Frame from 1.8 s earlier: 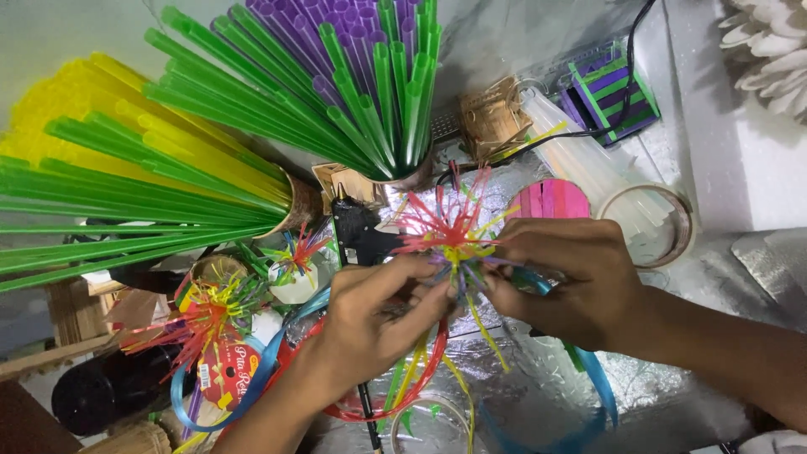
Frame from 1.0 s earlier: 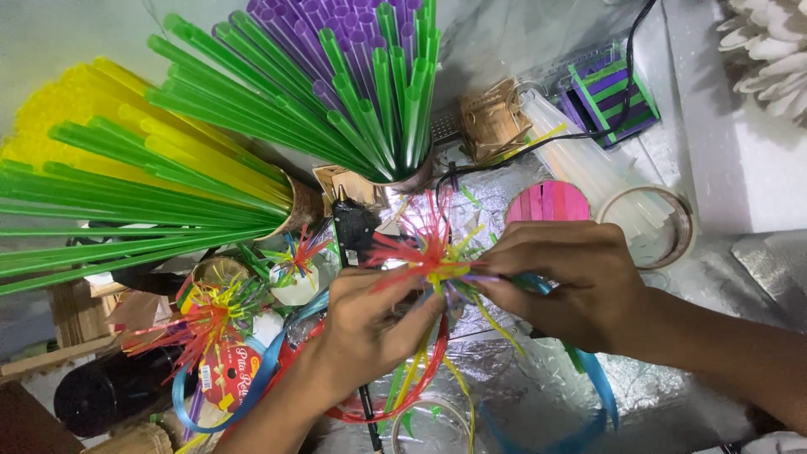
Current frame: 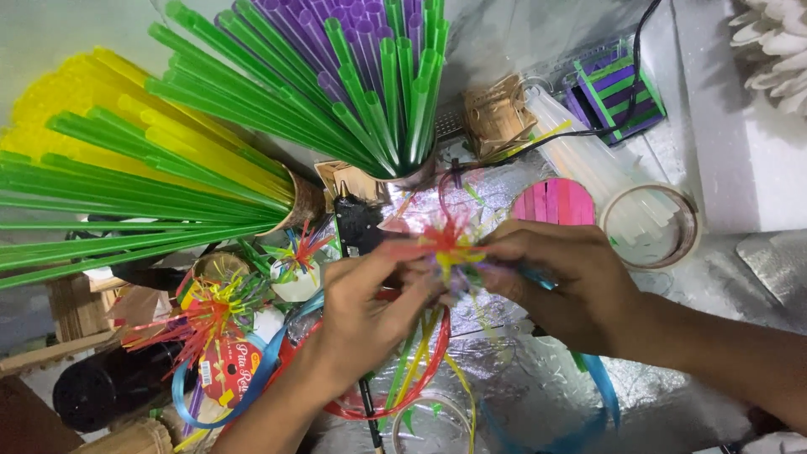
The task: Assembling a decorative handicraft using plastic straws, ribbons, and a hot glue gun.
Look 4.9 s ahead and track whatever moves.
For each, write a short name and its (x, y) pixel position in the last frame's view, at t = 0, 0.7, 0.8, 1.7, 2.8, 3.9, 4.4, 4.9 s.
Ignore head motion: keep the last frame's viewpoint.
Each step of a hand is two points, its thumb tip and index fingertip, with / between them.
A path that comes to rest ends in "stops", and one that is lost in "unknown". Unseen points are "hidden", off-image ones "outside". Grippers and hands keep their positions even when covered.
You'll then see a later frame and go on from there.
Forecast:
multicolored fringed straw flower sprig: (450, 256) (474, 237) (486, 233) (426, 271) (441, 237) (437, 237) (456, 212) (448, 227)
left hand: (438, 272)/(440, 251) (451, 276)/(452, 258) (456, 277)/(455, 259) (450, 307)/(462, 281) (430, 279)/(380, 235) (436, 273)/(406, 240) (383, 259)/(374, 241) (446, 282)/(440, 249)
right hand: (483, 279)/(470, 265) (474, 287)/(459, 263) (471, 288)/(467, 272) (468, 316)/(468, 296) (473, 280)/(459, 291) (478, 279)/(473, 270) (481, 275)/(479, 268) (481, 286)/(475, 283)

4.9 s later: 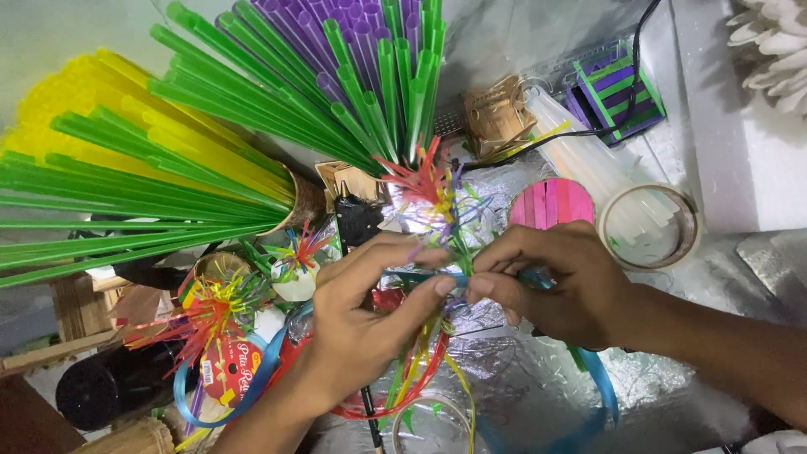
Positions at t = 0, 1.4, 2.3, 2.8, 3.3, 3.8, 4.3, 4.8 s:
multicolored fringed straw flower sprig: (448, 227) (447, 260) (405, 309) (413, 168) (372, 172) (373, 182) (366, 182) (366, 182)
black-handled scissors: hidden hidden hidden (549, 342) (549, 342) (549, 342) (549, 342) (530, 339)
left hand: (446, 282)/(440, 249) (461, 298)/(441, 274) (413, 339)/(425, 307) (390, 267)/(388, 253) (467, 322)/(460, 316) (467, 328)/(447, 330) (442, 329)/(435, 320) (447, 338)/(437, 327)
right hand: (481, 285)/(474, 283) (471, 291)/(482, 282) (470, 309)/(461, 288) (479, 198)/(478, 182) (414, 171)/(422, 158) (431, 207)/(438, 196) (545, 306)/(511, 284) (583, 352)/(542, 336)

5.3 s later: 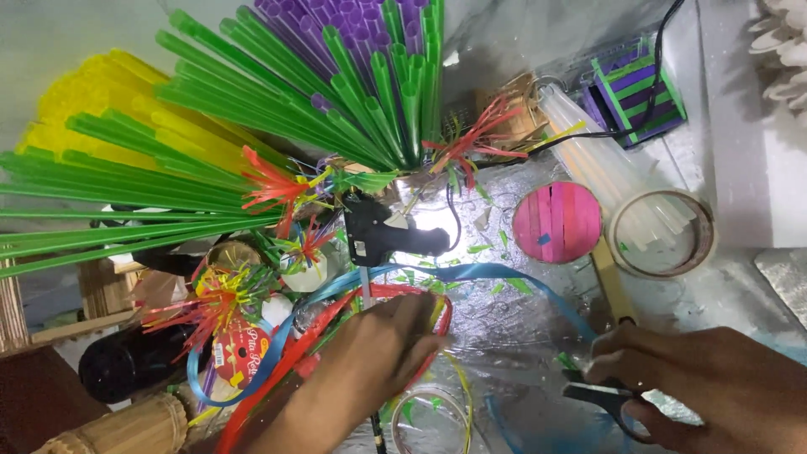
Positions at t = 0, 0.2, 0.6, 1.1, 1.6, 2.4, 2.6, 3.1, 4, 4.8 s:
black-handled scissors: (580, 392) (529, 348) (456, 327) (495, 293) (493, 289) (495, 294) (493, 297) (494, 297) (482, 313) (482, 292)
green straw strip: hidden hidden hidden (379, 328) (394, 313) (421, 298) (429, 284) (422, 289) (411, 297) (444, 272)
yellow straw strip: (438, 310) hidden hidden hidden (379, 296) (414, 295) (432, 281) hidden hidden hidden
left hand: (440, 335)/(419, 325) (422, 323)/(406, 316) (410, 328)/(403, 324) (399, 326)/(413, 313) (393, 305)/(416, 287) (413, 305)/(415, 297) (428, 293)/(447, 271) (411, 316)/(431, 289) (412, 311)/(413, 307) (428, 289)/(449, 266)
right hand: (622, 402)/(584, 371) (580, 381)/(533, 326) (500, 363)/(462, 312) (515, 328)/(506, 278) (516, 329)/(502, 277) (512, 351)/(499, 281) (508, 371)/(496, 280) (513, 376)/(499, 282) (513, 383)/(490, 294) (513, 363)/(494, 278)

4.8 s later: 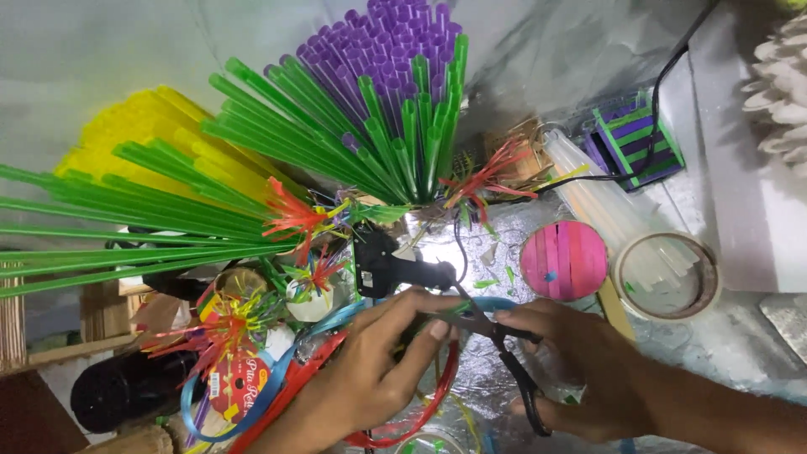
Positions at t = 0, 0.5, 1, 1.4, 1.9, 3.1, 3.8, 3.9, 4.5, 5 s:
black-handled scissors: (492, 330) (483, 342) (477, 337) (478, 337) (479, 338) (476, 355) (485, 363) (485, 358) (505, 358) (502, 371)
green straw strip: (456, 309) (467, 320) (466, 312) (470, 313) (475, 315) (480, 337) (467, 348) (460, 338) (413, 281) (400, 276)
left hand: (438, 325)/(459, 303) (447, 336)/(451, 328) (445, 331)/(447, 329) (442, 330)/(450, 329) (450, 331)/(462, 335) (458, 346)/(469, 330) (448, 349)/(465, 339) (422, 345)/(444, 342) (424, 297)/(443, 299) (406, 290)/(420, 278)
right hand: (521, 406)/(501, 316) (513, 412)/(490, 328) (511, 412)/(488, 325) (506, 413)/(487, 322) (505, 417)/(484, 323) (493, 416)/(475, 345) (513, 401)/(483, 346) (507, 401)/(483, 338) (526, 429)/(501, 343) (527, 440)/(491, 356)

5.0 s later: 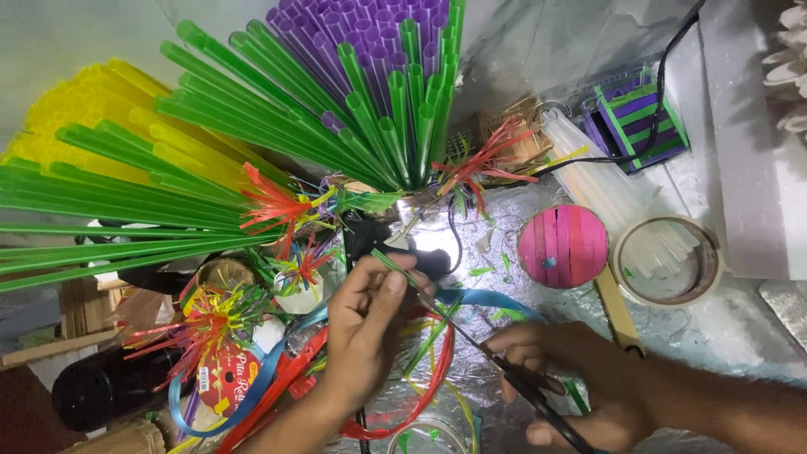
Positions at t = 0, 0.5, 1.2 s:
green straw strip: (393, 266) (416, 278) (429, 295)
left hand: (400, 281)/(415, 268) (416, 286)/(434, 282) (408, 287)/(408, 268)

